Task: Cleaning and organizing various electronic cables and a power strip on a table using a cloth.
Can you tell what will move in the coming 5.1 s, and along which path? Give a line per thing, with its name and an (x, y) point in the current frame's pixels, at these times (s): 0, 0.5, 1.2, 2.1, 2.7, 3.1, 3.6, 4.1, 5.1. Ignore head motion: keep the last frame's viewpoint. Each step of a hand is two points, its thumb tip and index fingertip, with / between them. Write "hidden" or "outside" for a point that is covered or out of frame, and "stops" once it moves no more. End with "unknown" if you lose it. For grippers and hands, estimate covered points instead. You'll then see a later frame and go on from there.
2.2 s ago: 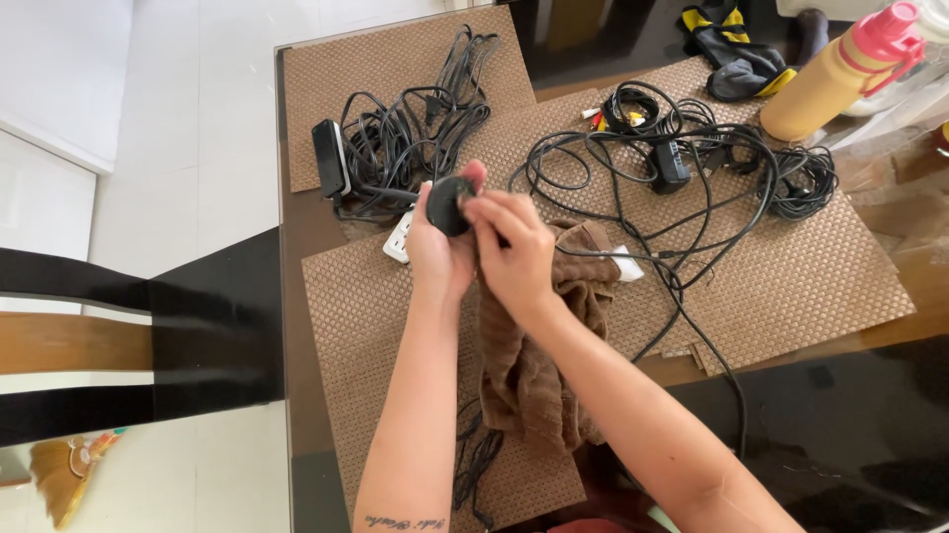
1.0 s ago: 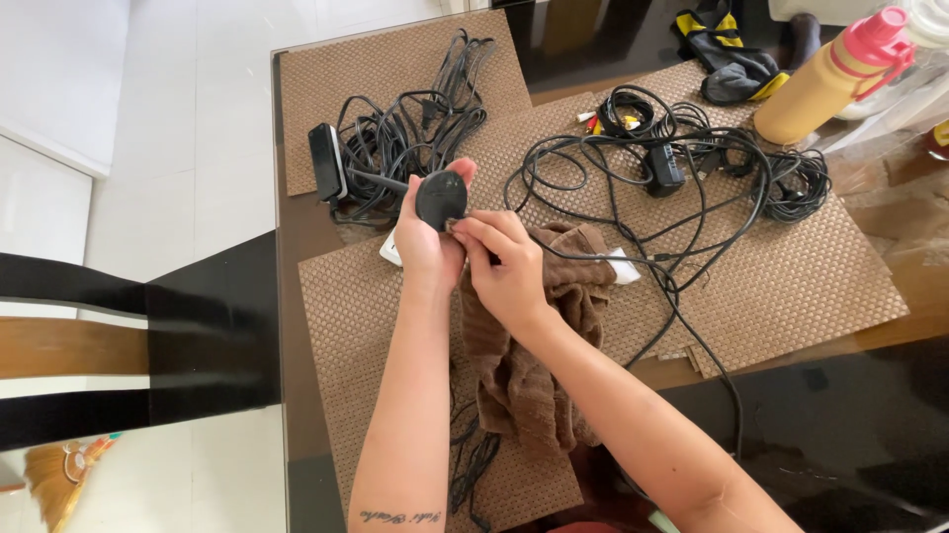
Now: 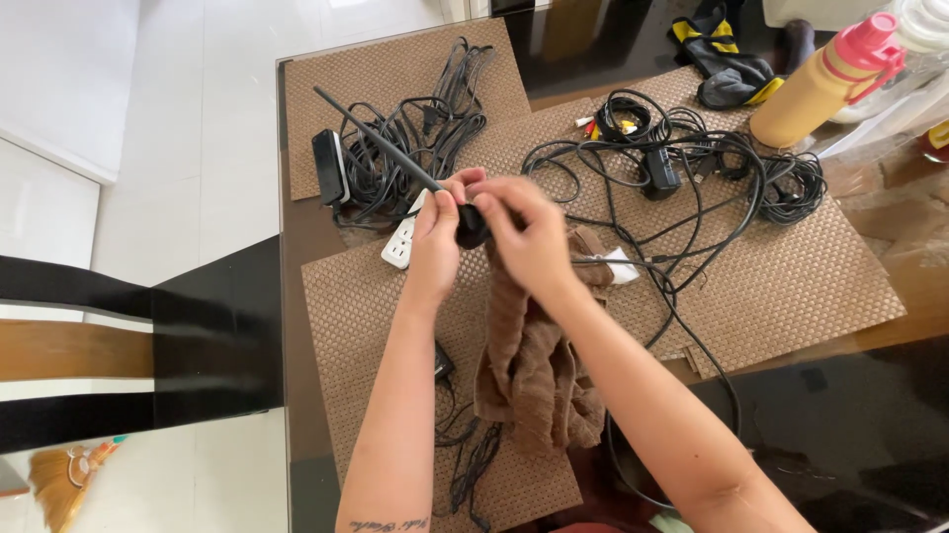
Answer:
black antenna with round base and long cable: (466, 222) (432, 221) (468, 188) (451, 198) (456, 190) (449, 175) (344, 169) (456, 213) (467, 219)
brown towel: (537, 343) (530, 331) (527, 347) (526, 350) (525, 348) (527, 347) (523, 365) stops
left hand: (441, 189)/(463, 202) (385, 180)/(413, 198) (452, 163)/(440, 161) (457, 200)/(439, 173) (464, 177)/(445, 171) (455, 159)/(434, 152) (344, 151)/(331, 158) (422, 166)/(442, 165) (434, 170)/(451, 175)
right hand: (483, 201)/(478, 190) (496, 179)/(491, 164) (495, 251)/(466, 219) (470, 228)/(462, 232) (478, 210)/(462, 219) (480, 213)/(466, 218) (470, 262)/(467, 273) (470, 242)/(469, 251) (477, 242)/(478, 249)

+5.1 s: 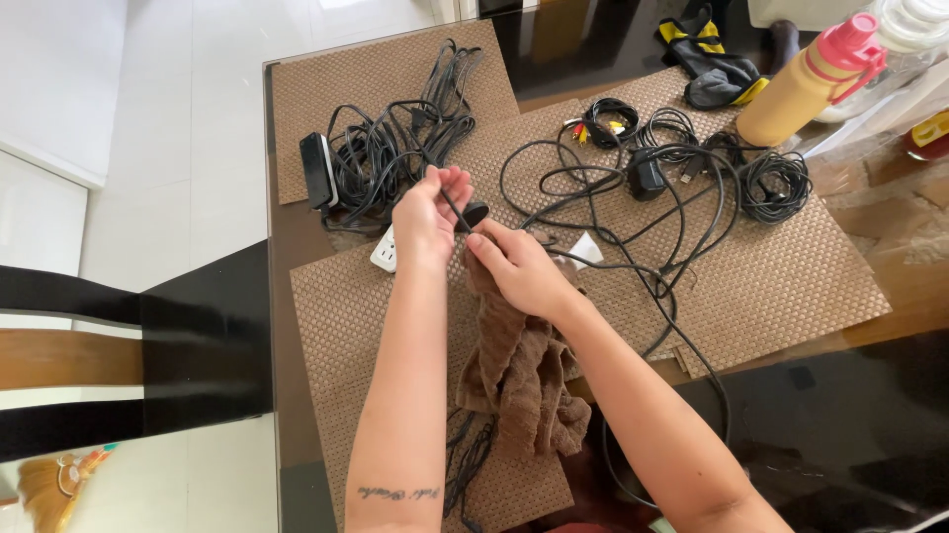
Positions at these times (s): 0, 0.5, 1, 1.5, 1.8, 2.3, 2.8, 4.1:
black antenna with round base and long cable: (463, 218) (465, 214) (463, 206) (450, 218) (475, 203) (445, 221) (468, 198) (449, 212)
brown towel: (519, 358) (519, 353) (517, 345) (519, 351) (522, 348) (516, 357) (520, 346) (523, 319)
left hand: (429, 170)/(446, 174) (408, 151)/(447, 154) (438, 174)/(460, 191) (362, 153)/(389, 156) (449, 178)/(484, 185) (393, 163)/(412, 173) (418, 162)/(452, 168) (377, 141)/(400, 150)
right hand: (472, 240)/(474, 248) (479, 231)/(474, 229) (470, 221)/(470, 214) (478, 241)/(473, 230) (482, 213)/(483, 213) (467, 246)/(465, 241) (490, 211)/(491, 213) (555, 186)/(545, 169)

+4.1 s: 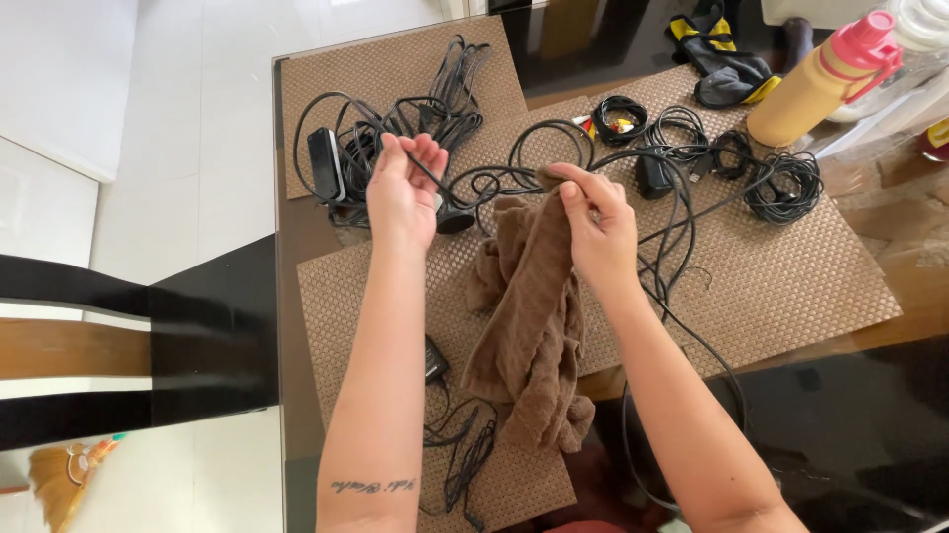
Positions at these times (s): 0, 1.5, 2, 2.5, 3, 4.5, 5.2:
black antenna with round base and long cable: (457, 210) (453, 211) (455, 216) (462, 193) (471, 180) (514, 208) (462, 216)
brown towel: (531, 318) (527, 345) stops
left hand: (385, 139)/(408, 147) (333, 152)/(361, 155) (370, 162)/(395, 168) (341, 167)/(364, 168) (344, 169)/(368, 169) (482, 166)/(480, 208) (410, 139)/(433, 144)
right hand: (564, 184)/(554, 167) (516, 212)/(519, 203) (503, 203)/(507, 229) (557, 168)/(546, 171) (580, 168)/(577, 161) (568, 200)/(557, 167) (525, 212)/(516, 211)

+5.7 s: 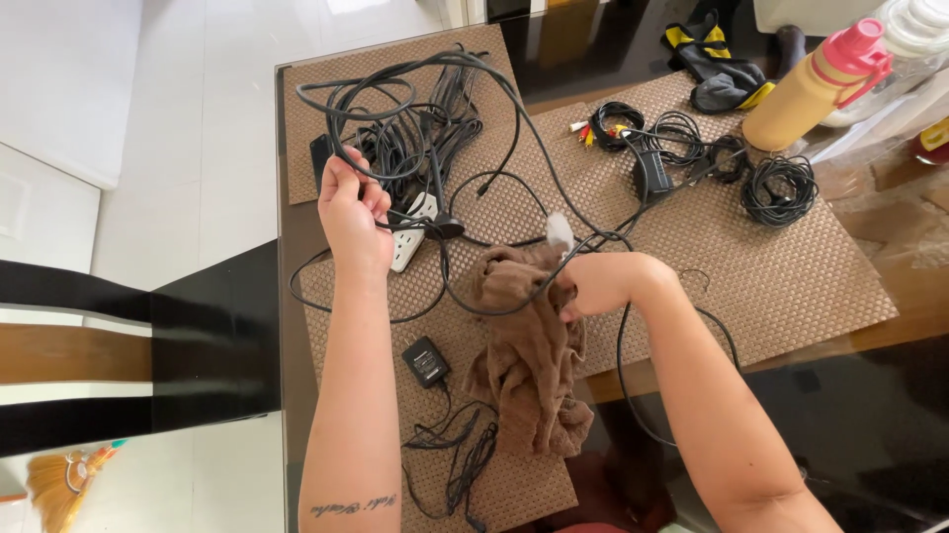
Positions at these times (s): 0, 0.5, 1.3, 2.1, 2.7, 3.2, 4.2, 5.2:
black antenna with round base and long cable: (442, 219) (442, 214) (442, 212) (441, 217) (444, 215) (443, 215) (464, 214) (458, 215)
left hand: (338, 158)/(357, 159) (363, 161)/(380, 174) (381, 162)/(406, 182) (394, 160)/(425, 185) (408, 167)/(410, 158) (416, 175)/(408, 166) (442, 181)/(457, 172) (436, 154)/(446, 143)
right hand: (567, 318)/(566, 292) (567, 138)/(556, 114) (577, 142)/(581, 132) (642, 109)/(628, 118) (594, 185)/(573, 189) (607, 121)/(603, 114) (548, 167)/(533, 145) (465, 229)/(454, 203)

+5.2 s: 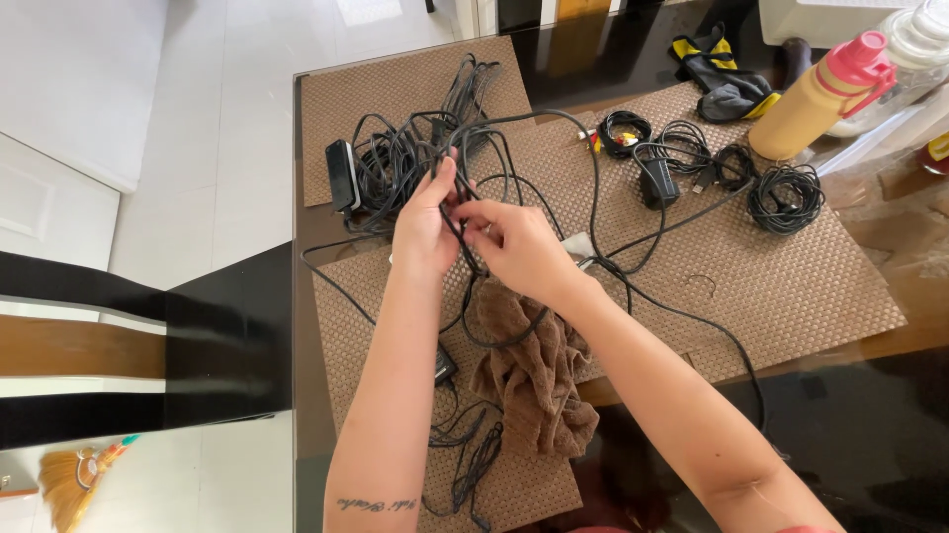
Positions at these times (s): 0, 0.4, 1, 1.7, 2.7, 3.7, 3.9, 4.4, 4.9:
black antenna with round base and long cable: (466, 222) (474, 222) (462, 215) (495, 222) (501, 223) (501, 224) (506, 222) (525, 226) (536, 225)
left hand: (445, 162)/(454, 152) (451, 163)/(470, 166) (349, 172)/(367, 174) (399, 184)/(417, 183) (504, 192)/(496, 184) (432, 163)/(442, 156) (512, 182)/(505, 169) (498, 207)/(510, 212) (538, 231)/(544, 228)
right hand: (473, 235)/(462, 210) (459, 225)/(458, 190) (549, 195)/(569, 217) (644, 160)/(637, 166) (523, 176)/(513, 175) (565, 176)/(569, 164) (523, 194)/(511, 179) (605, 159)/(600, 146) (535, 198)/(523, 198)

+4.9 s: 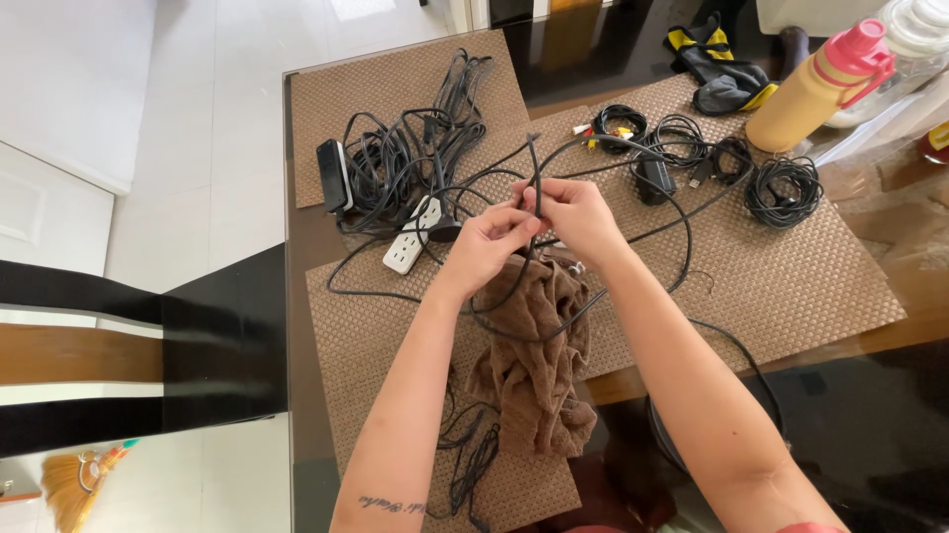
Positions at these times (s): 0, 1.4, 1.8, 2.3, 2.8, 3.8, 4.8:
black antenna with round base and long cable: (531, 219) (506, 241) (505, 226) (510, 228) (514, 237) (510, 223) (510, 225)
left hand: (533, 225)/(540, 222) (449, 165)/(446, 176) (392, 170)/(368, 180) (380, 162)/(384, 119) (388, 214)/(354, 210) (365, 239)/(343, 233) (388, 242)/(397, 221)
right hand: (530, 193)/(518, 192) (685, 160)/(657, 190) (707, 125)/(686, 124) (692, 168)/(681, 161) (654, 158)/(660, 149) (612, 178)/(649, 162) (541, 256)/(531, 253)

